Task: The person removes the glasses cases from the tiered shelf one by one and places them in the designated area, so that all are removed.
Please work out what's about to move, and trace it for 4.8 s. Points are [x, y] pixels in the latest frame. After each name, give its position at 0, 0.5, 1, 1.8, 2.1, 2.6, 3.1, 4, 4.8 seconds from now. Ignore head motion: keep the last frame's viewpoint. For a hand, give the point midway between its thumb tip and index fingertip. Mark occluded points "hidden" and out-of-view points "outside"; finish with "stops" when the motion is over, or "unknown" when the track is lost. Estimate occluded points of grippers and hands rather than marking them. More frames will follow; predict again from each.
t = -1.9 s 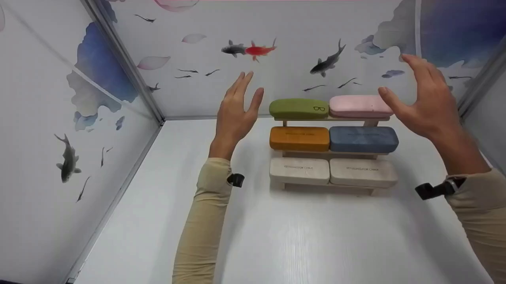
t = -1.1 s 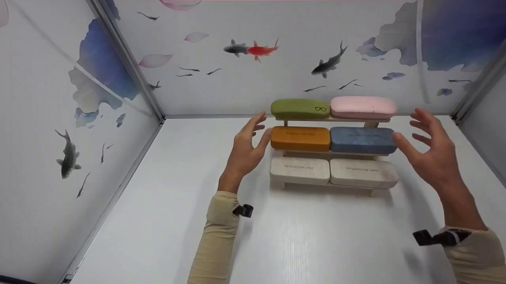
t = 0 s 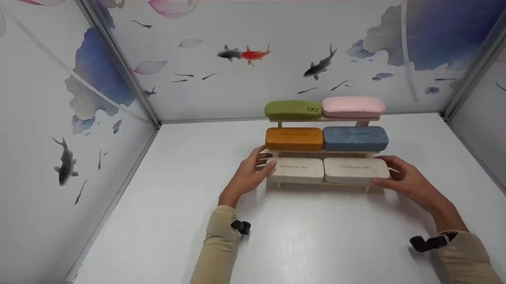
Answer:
beige glasses case: [296, 170] [294, 169] [293, 169] [282, 169] [271, 169] [252, 166] [244, 155] [248, 143] [247, 142]
left hand: [277, 154] [283, 168] [282, 170] [271, 168] [262, 168] [242, 166] [239, 160] [243, 145] [237, 144]

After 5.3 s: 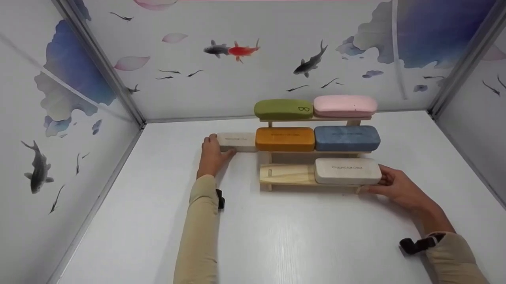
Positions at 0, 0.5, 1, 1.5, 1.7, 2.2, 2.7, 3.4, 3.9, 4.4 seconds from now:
left hand: [231, 143] [229, 140] [245, 136] [289, 158] [302, 165] [323, 171] stops

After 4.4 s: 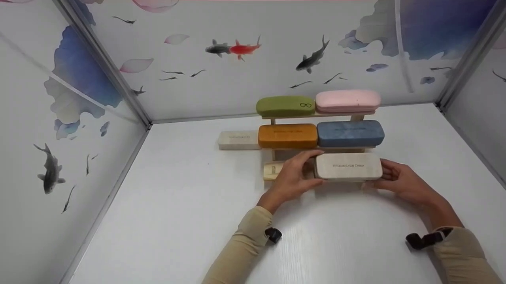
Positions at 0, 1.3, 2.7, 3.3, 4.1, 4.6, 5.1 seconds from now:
beige glasses case: [348, 166] [313, 145] [217, 127] [207, 131] [195, 141] stops
left hand: [327, 167] [291, 147] [203, 138] [196, 141] [185, 149] [181, 156] [180, 151]

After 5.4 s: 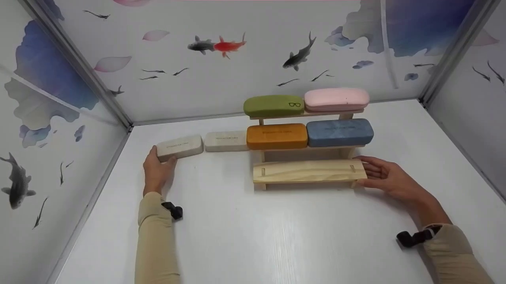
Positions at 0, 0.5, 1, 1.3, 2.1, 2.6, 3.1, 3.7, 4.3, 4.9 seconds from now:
orange glasses case: [277, 136] [277, 136] [277, 136] [277, 136] [277, 136] [277, 135] [277, 135] [275, 137] [274, 139] [262, 138]
left hand: [169, 152] [171, 148] [172, 147] [180, 136] [250, 137] [259, 136] [260, 137] [259, 140] [257, 141] [245, 140]

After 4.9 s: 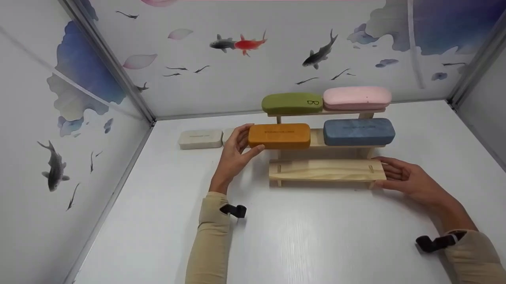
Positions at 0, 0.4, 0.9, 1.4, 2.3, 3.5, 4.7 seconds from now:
orange glasses case: [279, 136] [261, 136] [234, 139] [244, 150] [245, 152] [244, 152] [240, 152]
left hand: [263, 137] [246, 136] [222, 143] [233, 149] [235, 155] [233, 154] [234, 137]

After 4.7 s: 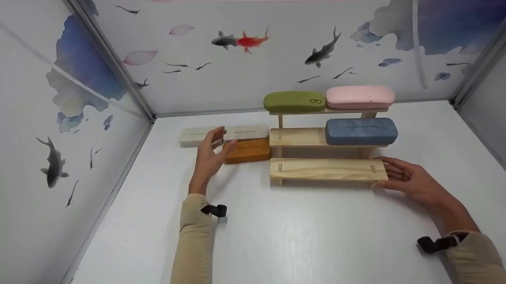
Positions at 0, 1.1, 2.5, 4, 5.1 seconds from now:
left hand: [235, 135] [287, 141] [328, 134] [340, 129] [342, 135]

